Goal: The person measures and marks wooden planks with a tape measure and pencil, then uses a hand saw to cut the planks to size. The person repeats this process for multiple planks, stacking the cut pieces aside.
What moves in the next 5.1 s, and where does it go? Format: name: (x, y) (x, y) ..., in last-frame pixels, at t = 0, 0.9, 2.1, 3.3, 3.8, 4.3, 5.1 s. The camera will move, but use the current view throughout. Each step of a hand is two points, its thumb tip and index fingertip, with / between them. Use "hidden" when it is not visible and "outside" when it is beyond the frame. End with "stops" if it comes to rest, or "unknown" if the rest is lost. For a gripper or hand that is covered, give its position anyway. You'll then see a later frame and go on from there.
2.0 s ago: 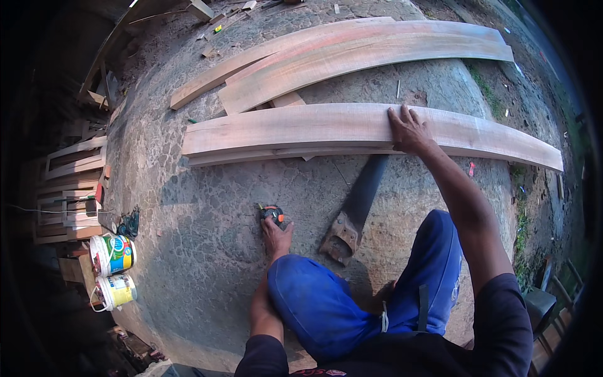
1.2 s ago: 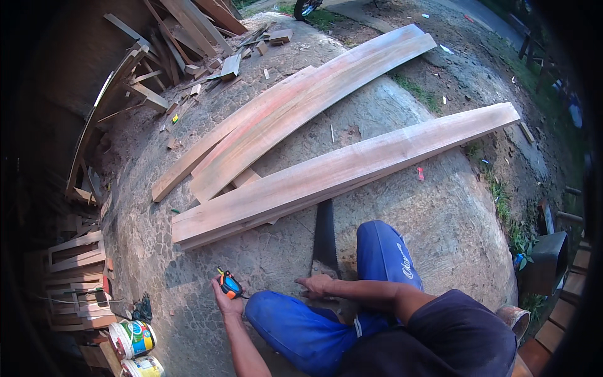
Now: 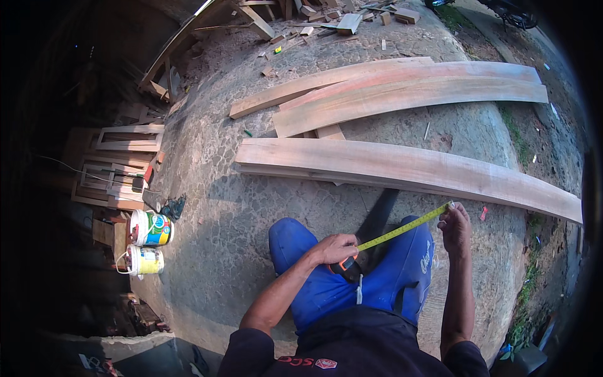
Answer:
black and orange tape measure: (344, 262) (298, 156) (327, 169) (404, 227) (436, 201) (436, 213) (455, 228)
pale pinkish plank with cracked end: (415, 166) (453, 179) (451, 181) (448, 185) (467, 185) (460, 197) (411, 208)
light tan plank: (410, 188) (444, 192) (436, 194) (417, 208) stops
left hand: (355, 251)/(355, 248) (306, 136)/(307, 142) (334, 147)/(337, 156) (343, 169)/(331, 154) (337, 168)/(325, 162) (331, 180)/(322, 157) (340, 199)/(330, 175)
right hand: (452, 206)/(452, 209) (423, 184)/(434, 191) (439, 189)/(453, 194) (433, 210)/(425, 208) (468, 195)/(460, 191) (468, 210)/(459, 206) (480, 217)/(473, 214)

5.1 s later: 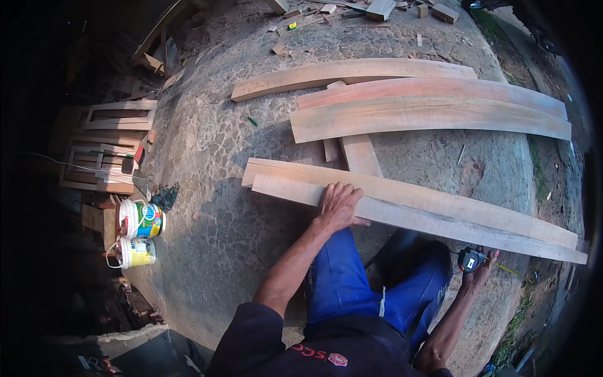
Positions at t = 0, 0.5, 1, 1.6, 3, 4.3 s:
black and orange tape measure: (470, 260) (474, 249) (438, 256) (371, 260) (274, 232) (281, 246)
green pencil: (253, 121) (253, 121) (253, 121) (253, 121) (253, 121) (310, 215)
pale pinkish plank with cracked end: (424, 221) (431, 208) (444, 200) (453, 196) stops
left hand: (366, 225)/(358, 197) (377, 198)/(368, 169) (389, 186)/(375, 160) (391, 256)/(387, 252) (258, 230)/(265, 228) (268, 225)/(278, 224)
right hand: (496, 256)/(490, 249) (500, 244)/(493, 240) (472, 246)/(464, 241) (448, 236)/(437, 236) (274, 142)/(273, 136) (309, 225)/(308, 220)

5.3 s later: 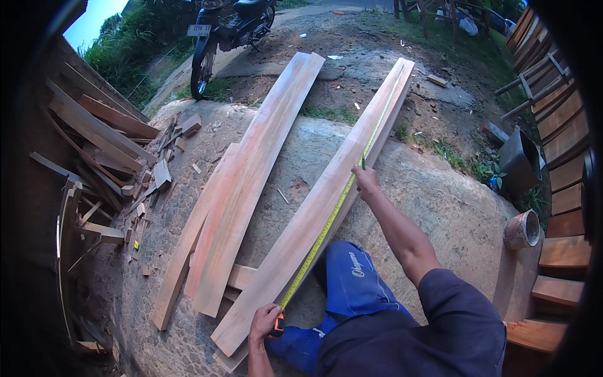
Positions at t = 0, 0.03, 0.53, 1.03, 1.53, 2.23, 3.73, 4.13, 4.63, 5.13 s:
black and orange tape measure: (276, 325) (278, 321) (301, 267) (249, 327) (244, 343) (238, 349) (240, 345) (248, 337) stops
green pencil: (363, 163) (362, 165) (342, 194) (338, 186) (346, 175) (343, 177) (307, 210) (238, 314) (239, 320) (240, 320)
left hand: (279, 309)/(283, 314) (281, 304)/(285, 308) (305, 249)/(307, 255) (250, 311)/(252, 314) (241, 328)/(239, 331) (237, 334)/(234, 338) (240, 331)/(237, 334) (240, 329)/(237, 326) stops
right hand: (352, 163)/(351, 171) (351, 166)/(350, 174) (334, 197)/(334, 207) (333, 191)/(334, 197) (341, 181)/(347, 183) (341, 184)/(347, 186) (309, 213)/(313, 210) (247, 310)/(243, 307) (243, 316)/(243, 314) (245, 316)/(245, 315)

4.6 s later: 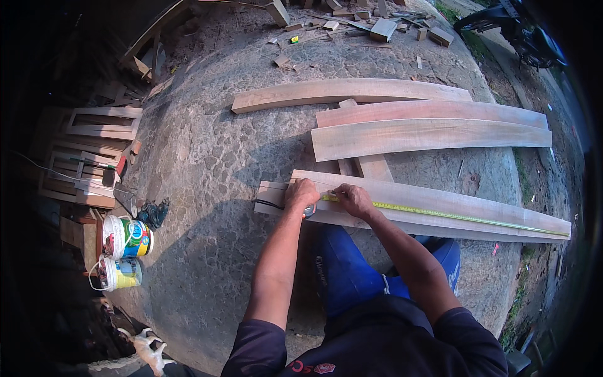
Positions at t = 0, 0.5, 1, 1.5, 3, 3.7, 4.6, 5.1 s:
black and orange tape measure: (307, 208) (305, 208) (305, 209) (288, 208) (291, 208) (297, 223) (296, 272) (381, 273)
green pencil: (334, 193) (334, 194) (334, 193) (454, 213) (480, 214) (480, 214) (469, 231) (394, 258)
left hand: (313, 195)/(310, 190) (312, 196)/(309, 191) (312, 197)/(310, 192) (304, 196)/(297, 195) (306, 197)/(298, 196) (316, 216)/(310, 216) (302, 285)/(303, 253) (380, 285)/(389, 250)
right hand: (337, 194)/(336, 191) (337, 196)/(336, 193) (336, 192)/(334, 190) (442, 219)/(445, 210) (468, 225)/(474, 214) (477, 228)/(478, 224) (469, 246)/(469, 243) (397, 273)/(394, 268)

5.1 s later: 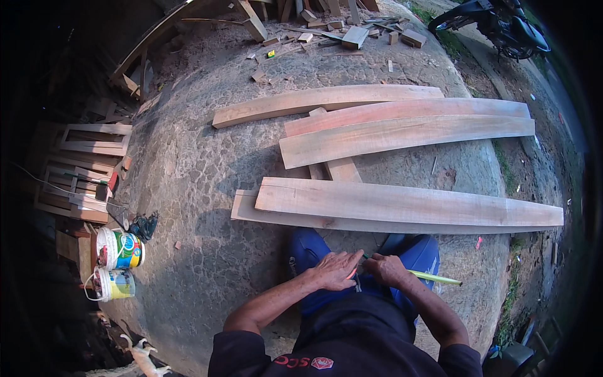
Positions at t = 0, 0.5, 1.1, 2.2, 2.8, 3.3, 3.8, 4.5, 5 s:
black and orange tape measure: (352, 271) (372, 258) (434, 265) (431, 269) (432, 270) (434, 269) (442, 267) (446, 279) (443, 271)
green pencil: (366, 257) (391, 229) (460, 248) (455, 259) (452, 261) (454, 260) (461, 261) (458, 274) (455, 274)
pale pinkish plank with cracked end: (415, 205) (415, 205) (415, 205) (415, 205) (415, 205) (415, 205) (415, 205) (407, 215) (438, 223)
beige plank with grey-green streaks: (415, 131) (415, 131) (413, 136) (415, 147) stops
left hand: (352, 284)/(359, 249) (379, 271)/(370, 232) (301, 151)/(290, 142) (281, 172)/(276, 171) (280, 127)/(287, 132) (281, 93)/(263, 98) (295, 135)/(281, 124) (265, 186)/(254, 196) (249, 185)/(247, 188)
right hand: (370, 271)/(366, 266) (375, 246)/(382, 233) (443, 260)/(452, 252) (439, 266)/(448, 263) (439, 267)/(446, 266) (441, 268)/(448, 265) (451, 267)/(456, 267) (449, 277)/(458, 275) (457, 238)/(449, 234)

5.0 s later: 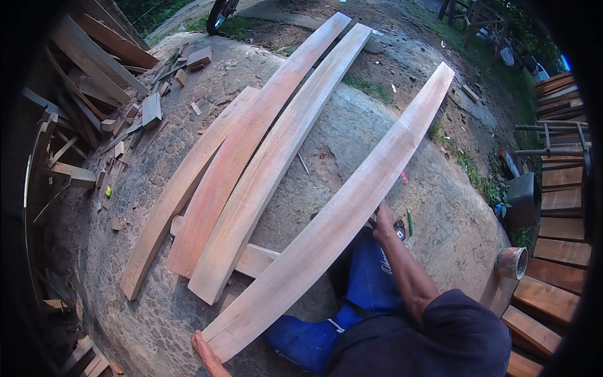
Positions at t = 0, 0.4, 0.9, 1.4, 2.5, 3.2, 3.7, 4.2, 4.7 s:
pale pinkish plank with cracked end: (353, 205) (329, 243) (348, 218) (369, 184) (385, 180) (370, 190) (373, 178) (386, 169) (390, 165)
hand saw with wooden handle: (342, 279) (342, 279) (342, 279) (342, 279) (342, 279) (342, 279) (342, 279) (334, 285) (362, 295)
left hand: (195, 331)/(198, 330) (207, 342)/(206, 334) (236, 321)/(228, 312) (252, 316)/(233, 303) (305, 280)/(288, 271) (307, 271)/(287, 263) (305, 267)/(285, 257) (303, 267)/(283, 257) (300, 264)/(280, 255)
right hand: (382, 198)/(372, 199) (395, 180)/(379, 177) (400, 157)/(391, 152) (377, 171)/(394, 166) (407, 188)/(414, 179) (362, 244)/(355, 235) (340, 329)/(337, 326) (355, 318)/(348, 310) (381, 319)/(371, 306)

